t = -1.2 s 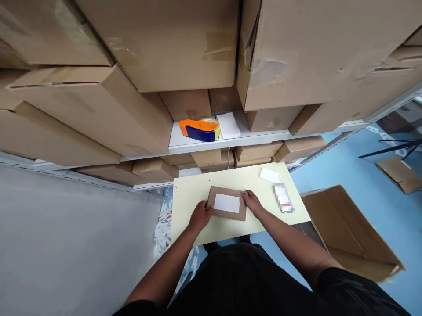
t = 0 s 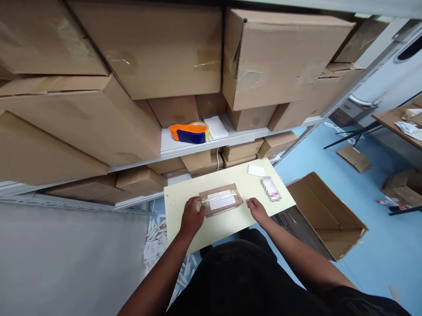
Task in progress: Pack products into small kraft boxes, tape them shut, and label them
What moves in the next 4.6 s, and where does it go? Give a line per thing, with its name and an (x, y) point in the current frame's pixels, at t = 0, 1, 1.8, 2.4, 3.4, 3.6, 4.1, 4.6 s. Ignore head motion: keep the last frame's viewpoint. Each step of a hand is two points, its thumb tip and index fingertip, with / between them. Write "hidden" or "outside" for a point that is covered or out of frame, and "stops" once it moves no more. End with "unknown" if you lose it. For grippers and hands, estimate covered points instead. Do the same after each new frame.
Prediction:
white adhesive label: (256, 170) (260, 168) (260, 164) (250, 161) (252, 166) (250, 165) (238, 178) (238, 171)
left hand: (203, 204)/(203, 199) (256, 175)/(257, 172) (257, 169)/(255, 171) (248, 156)/(246, 159) (254, 167)/(251, 170) (232, 176)/(231, 177) (218, 187)/(220, 190) (222, 184)/(222, 186)
right hand: (248, 200)/(248, 206) (263, 198)/(263, 200) (263, 194)/(263, 197) (254, 170)/(251, 165) (246, 171)/(243, 171) (246, 169)/(245, 171) (235, 185)/(235, 186) (235, 180)/(235, 181)

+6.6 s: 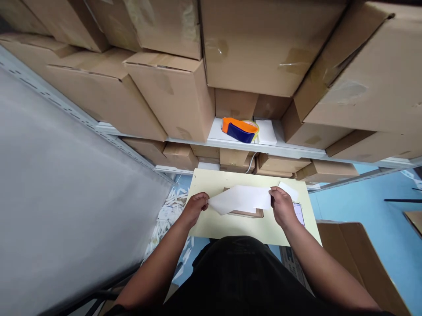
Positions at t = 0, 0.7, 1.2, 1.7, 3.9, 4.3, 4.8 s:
small taped kraft box: (243, 206) (243, 206) (243, 206) (243, 206) (386, 241) outside (386, 251)
white adhesive label: (254, 197) (258, 196) (246, 201) (244, 201) (388, 242) outside (387, 250)
white label backing paper: (222, 202) (152, 210) hidden hidden hidden hidden hidden
left hand: (206, 203)/(207, 203) (160, 216)/(157, 214) (233, 190)/(233, 195) (231, 198)/(231, 197) unknown
right hand: (269, 191)/(270, 194) (264, 191)/(263, 195) (263, 206)/(258, 204) (255, 206)/(256, 207) outside/(401, 262) outside outside/(406, 288)

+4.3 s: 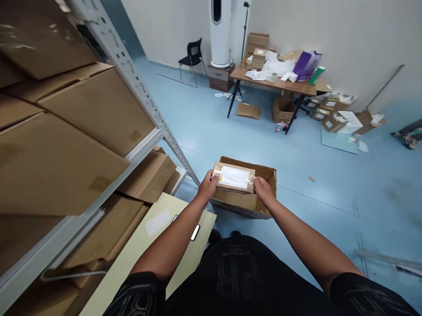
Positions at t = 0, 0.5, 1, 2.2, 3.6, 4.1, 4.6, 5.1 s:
small taped kraft box: (234, 177) (222, 191) hidden hidden hidden hidden hidden hidden
white adhesive label: (235, 176) (222, 190) hidden hidden hidden hidden hidden hidden
left hand: (217, 174)/(216, 170) (199, 187)/(202, 189) outside/(177, 309) unknown
right hand: (254, 177)/(251, 181) (248, 183)/(248, 188) (206, 210)/(208, 211) unknown

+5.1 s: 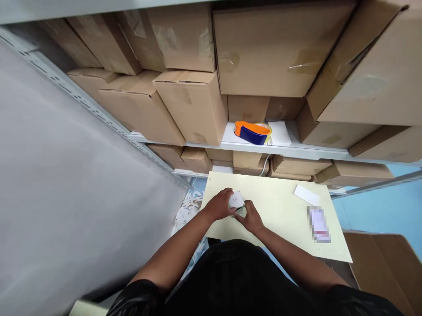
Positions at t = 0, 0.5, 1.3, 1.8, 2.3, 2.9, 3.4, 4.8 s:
green and pink product box: (237, 205) (229, 202) (233, 206) (236, 208) (234, 208) (237, 209) (239, 210) (251, 181)
mint green bottle: hidden hidden (232, 204) hidden hidden (226, 197) hidden (230, 188)
left hand: (234, 209)/(236, 194) (226, 185)/(227, 182) (224, 200)/(230, 197) (235, 216)/(236, 204) (234, 218)/(233, 203) (218, 195)/(213, 191) unknown
right hand: (236, 215)/(241, 206) (232, 204)/(238, 201) (239, 209)/(239, 197) (232, 219)/(235, 198) (233, 218)/(234, 202) (233, 215)/(238, 198) (243, 218)/(250, 197) (237, 206)/(239, 197)

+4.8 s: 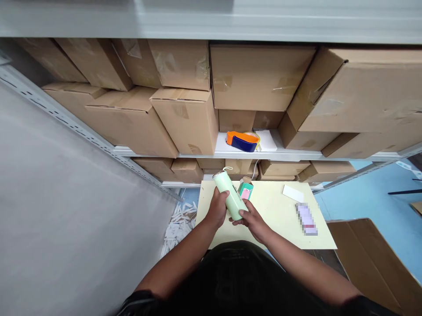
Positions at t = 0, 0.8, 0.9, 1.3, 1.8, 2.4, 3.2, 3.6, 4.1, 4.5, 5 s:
green and pink product box: (246, 190) (246, 190) (246, 190) (246, 190) (246, 190) (244, 194) (244, 203) (242, 212) stops
mint green bottle: (229, 195) (234, 194) (234, 193) (236, 189) (246, 203) (268, 210) (272, 192) (248, 192) (253, 201) (252, 205) (248, 209)
right hand: (238, 211)/(238, 203) (236, 214)/(242, 197) (237, 213)/(243, 198) (242, 200)/(242, 193) (265, 184)/(255, 179) (273, 199)/(276, 194) (282, 183)/(285, 179) (255, 188)/(261, 178) (253, 203)/(260, 186) (249, 209)/(254, 193) (242, 213)/(248, 202)

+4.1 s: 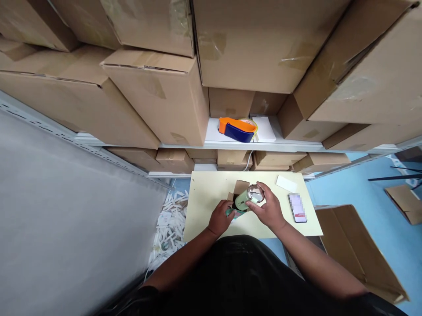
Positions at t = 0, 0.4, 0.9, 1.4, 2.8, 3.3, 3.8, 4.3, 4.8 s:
green and pink product box: (235, 208) (237, 208) (238, 208) (238, 210) (238, 210) (235, 212) (213, 183) (209, 180) (207, 180)
mint green bottle: (247, 198) (245, 202) (241, 204) (238, 207) hidden hidden hidden hidden hidden
left hand: (234, 212)/(234, 204) (234, 214)/(234, 206) (233, 215)/(234, 209) (233, 218)/(234, 208) (233, 222)/(237, 213) (232, 222)/(228, 204) (211, 192)/(208, 180) (206, 190)/(203, 179) (200, 209)/(199, 205)
right hand: (247, 202)/(255, 182) (242, 206)/(248, 189) (234, 209)/(241, 197) (246, 214)/(247, 203) (243, 220)/(242, 212) (241, 225)/(240, 207) (216, 196)/(217, 182) (212, 193)/(216, 179) (233, 209)/(233, 201)

